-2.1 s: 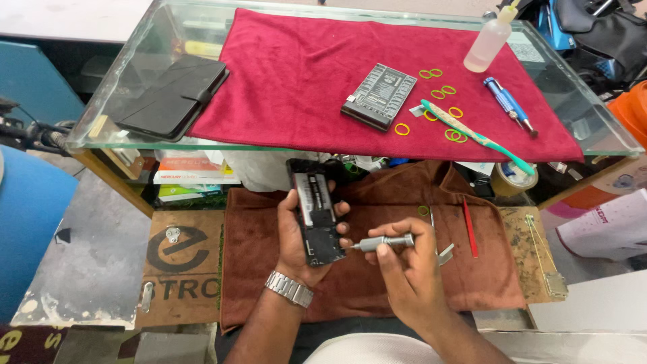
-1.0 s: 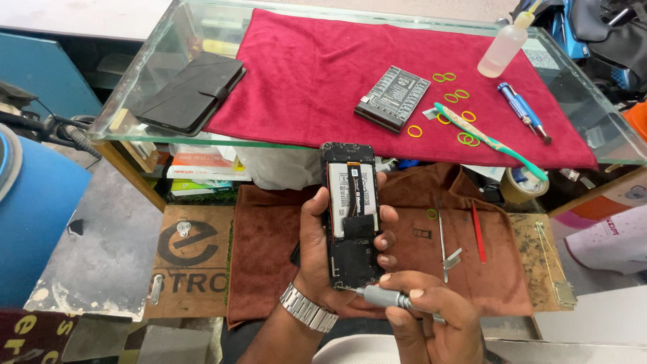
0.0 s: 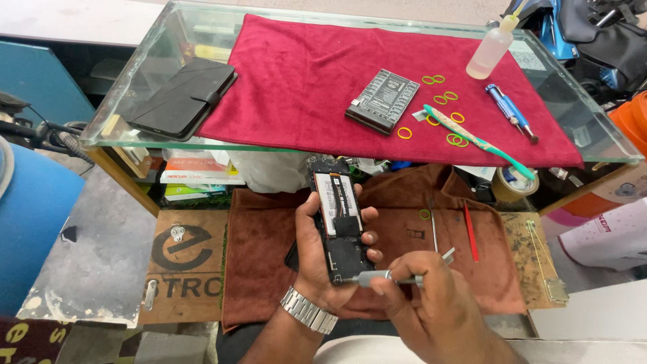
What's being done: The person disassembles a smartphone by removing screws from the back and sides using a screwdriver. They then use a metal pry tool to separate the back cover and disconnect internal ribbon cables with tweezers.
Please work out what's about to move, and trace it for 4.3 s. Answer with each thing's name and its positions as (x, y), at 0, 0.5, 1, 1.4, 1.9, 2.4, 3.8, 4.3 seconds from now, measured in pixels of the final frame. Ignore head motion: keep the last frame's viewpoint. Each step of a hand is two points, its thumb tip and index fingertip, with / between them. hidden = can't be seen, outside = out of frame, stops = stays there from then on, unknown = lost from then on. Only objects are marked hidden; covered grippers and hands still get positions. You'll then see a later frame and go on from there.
opened smartphone with exposed battery: (339, 218) (347, 222) (350, 223) (348, 223) (345, 222) (345, 223) (349, 226) (304, 200)
silver precision screwdriver: (380, 278) (390, 274) (394, 276) (393, 277) (393, 270) (395, 269) (380, 290) (388, 269)
black plastic motherboard cover: (346, 257) (354, 260) (357, 262) (356, 262) (354, 259) (353, 259) hidden (318, 243)
left hand: (310, 195)/(356, 189) (323, 198)/(364, 196) (328, 198)/(368, 200) (328, 199)/(366, 199) (325, 198)/(362, 201) (322, 199)/(360, 201) (340, 203)/(371, 231) (278, 181)/(311, 163)
right hand: (376, 284)/(400, 260) (383, 277)/(405, 257) (393, 295)/(408, 264) (387, 276)/(406, 257) (399, 278)/(411, 259) (397, 284)/(407, 257) (362, 295)/(366, 284) (382, 277)/(382, 272)

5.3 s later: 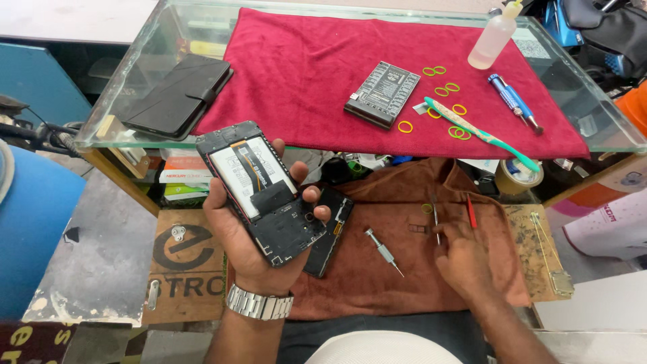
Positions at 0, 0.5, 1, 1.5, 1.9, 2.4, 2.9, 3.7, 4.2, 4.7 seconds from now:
opened smartphone with exposed battery: (260, 192) (314, 201) (326, 221) (328, 225) (333, 227) (337, 227) (348, 238) (355, 243) (360, 247) (366, 249)
small flat metal pry tool: (447, 258) (446, 259) (405, 270) (394, 298) (392, 297) (395, 295) (388, 311) (400, 285) stops
black plastic motherboard cover: (286, 232) (336, 247) (342, 275) (344, 281) (349, 282) (353, 283) (351, 292) (359, 298) (362, 301) (366, 302)
left hand: (210, 181)/(276, 144) (268, 188)/(326, 159) (267, 183)/(351, 176) (276, 187)/(353, 184) (280, 187)/(360, 187) (282, 188)/(366, 190) (284, 187)/(388, 198) (285, 193)/(392, 209) (293, 194)/(397, 210) (308, 196)/(404, 214)
right hand: (441, 247)/(438, 229) (439, 269)/(441, 259) (410, 289)/(402, 271) (399, 302)/(394, 303) (397, 303)/(392, 303) (397, 303)/(397, 309) (394, 312)/(386, 316) (407, 292)/(393, 284) (404, 294)/(394, 286) (407, 295)/(401, 291)

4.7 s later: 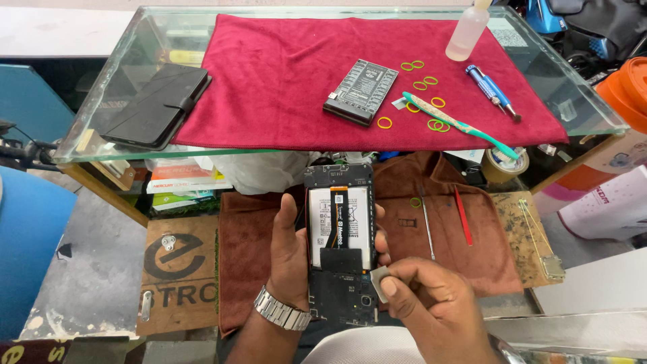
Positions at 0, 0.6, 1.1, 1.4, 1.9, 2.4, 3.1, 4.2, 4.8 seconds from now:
opened smartphone with exposed battery: (341, 244) (290, 218) (317, 232) (318, 232) (321, 238) (333, 239) (328, 219) (303, 218) (427, 246)
small flat metal pry tool: (380, 280) (377, 271) (366, 260) (365, 260) (359, 265) (362, 264) (383, 249) (388, 250) (477, 201)
black plastic motherboard cover: (343, 296) (313, 270) (336, 288) (337, 288) (334, 293) (334, 293) (346, 266) (344, 234) (451, 207)
left hand: (280, 195)/(377, 207) (282, 214)/(312, 179) (313, 228)/(337, 197) (315, 230)/(340, 199) (321, 228)/(346, 203) (333, 227)/(353, 207) (323, 207)/(336, 195) (307, 203)/(300, 187) (384, 239)/(406, 225)
right hand: (388, 287)/(383, 283) (383, 293)/(385, 272) (376, 275)/(370, 252) (375, 276)/(372, 254) (375, 278)/(364, 260) (374, 273)/(365, 259) (394, 257)/(386, 242) (396, 248)/(381, 250) (486, 194)/(469, 191)

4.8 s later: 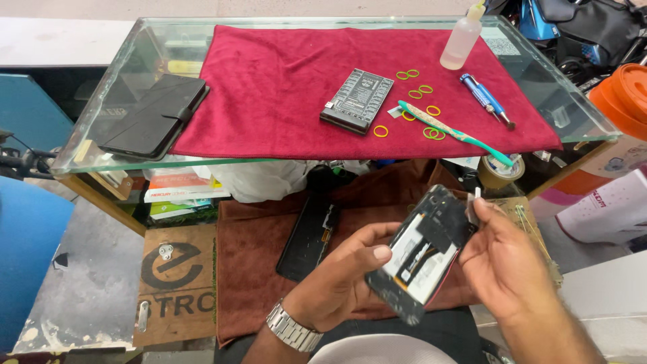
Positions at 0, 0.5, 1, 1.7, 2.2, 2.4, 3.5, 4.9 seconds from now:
opened smartphone with exposed battery: (425, 253) (385, 283) (395, 294) (383, 283) (377, 286) (379, 287) (383, 292) (376, 287)
small flat metal pry tool: (473, 207) (459, 235) (462, 254) (446, 252) (434, 250) (433, 250) (432, 241) (417, 250)
black plastic motherboard cover: (448, 213) (389, 236) (403, 257) (392, 254) (392, 253) (394, 254) (397, 253) (379, 233)
left hand: (383, 246)/(405, 232) (388, 280)/(370, 191) (393, 308)/(394, 208) (379, 300)/(380, 204) (380, 297)/(385, 205) (382, 296)/(390, 207) (391, 290)/(391, 218) (377, 270)/(367, 202)
right hand: (482, 201)/(466, 197) (470, 239)/(456, 238) (467, 269)/(468, 240) (456, 271)/(452, 254) (441, 262)/(433, 246) (442, 263)/(434, 244) (438, 253)/(437, 239) (424, 261)/(420, 246)

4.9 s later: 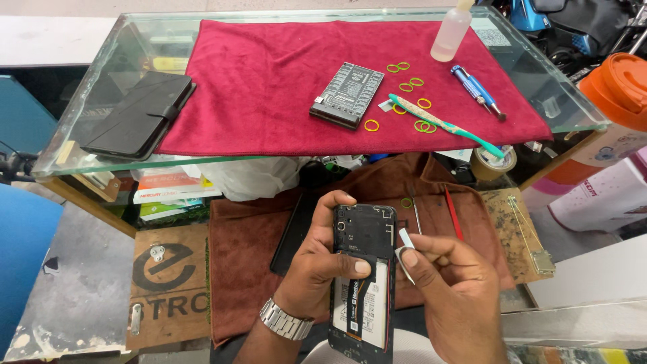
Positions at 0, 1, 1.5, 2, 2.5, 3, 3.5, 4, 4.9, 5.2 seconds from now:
opened smartphone with exposed battery: (363, 285) (365, 286) (374, 289) (378, 297) (373, 295) (317, 239) (177, 205) (220, 210) (339, 250) (321, 239)
silver precision screwdriver: hidden hidden hidden hidden hidden hidden (359, 250) hidden hidden (424, 235)
small flat metal pry tool: (404, 246) (400, 245) (437, 219) (428, 223) (455, 195) (398, 219) (354, 190) (363, 205) (379, 231) (379, 231)
black plastic motherboard cover: (365, 231) (366, 234) (383, 246) (394, 257) (419, 225) (371, 238) (325, 202) hidden hidden hidden
left hand: (364, 269)/(353, 199) (366, 269)/(355, 202) (388, 284)/(379, 215) (391, 308)/(392, 215) (384, 305)/(374, 200) (316, 241)/(308, 187) (116, 211)/(147, 150) (136, 207)/(198, 159) (311, 210)/(359, 218) (290, 206)/(339, 209)
right hand: (412, 257)/(407, 242) (410, 257)/(405, 247) (427, 243)/(416, 222) (413, 290)/(416, 233) (443, 249)/(442, 206) (384, 251)/(386, 222) (348, 208)/(349, 200) (324, 248)/(323, 222) (370, 272)/(373, 254) (418, 246)/(453, 203)

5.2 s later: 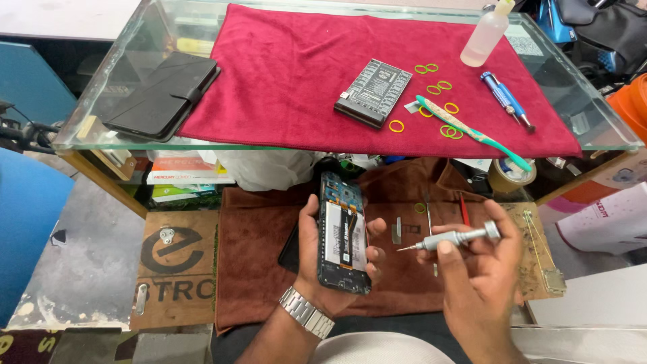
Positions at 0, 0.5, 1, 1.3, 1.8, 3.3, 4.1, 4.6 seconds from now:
opened smartphone with exposed battery: (343, 234) (376, 245) (382, 249) (382, 251) (378, 254) (382, 251) (381, 245) (372, 240)
silver precision screwdriver: (450, 239) (427, 299) (405, 305) (402, 303) (402, 293) (401, 267) (399, 264) (391, 279)
left hand: (314, 198)/(364, 205) (358, 212)/(411, 231) (370, 215)/(416, 233) (373, 216)/(412, 235) (367, 219)/(400, 254) (372, 218)/(408, 248) (359, 213)/(403, 233) (352, 209)/(394, 234)
right hand: (442, 249)/(482, 209) (415, 305)/(441, 272) (403, 314)/(441, 297) (396, 311)/(430, 298) (405, 293)/(430, 286) (400, 278)/(416, 254) (400, 275)/(417, 240) (376, 278)/(388, 253)

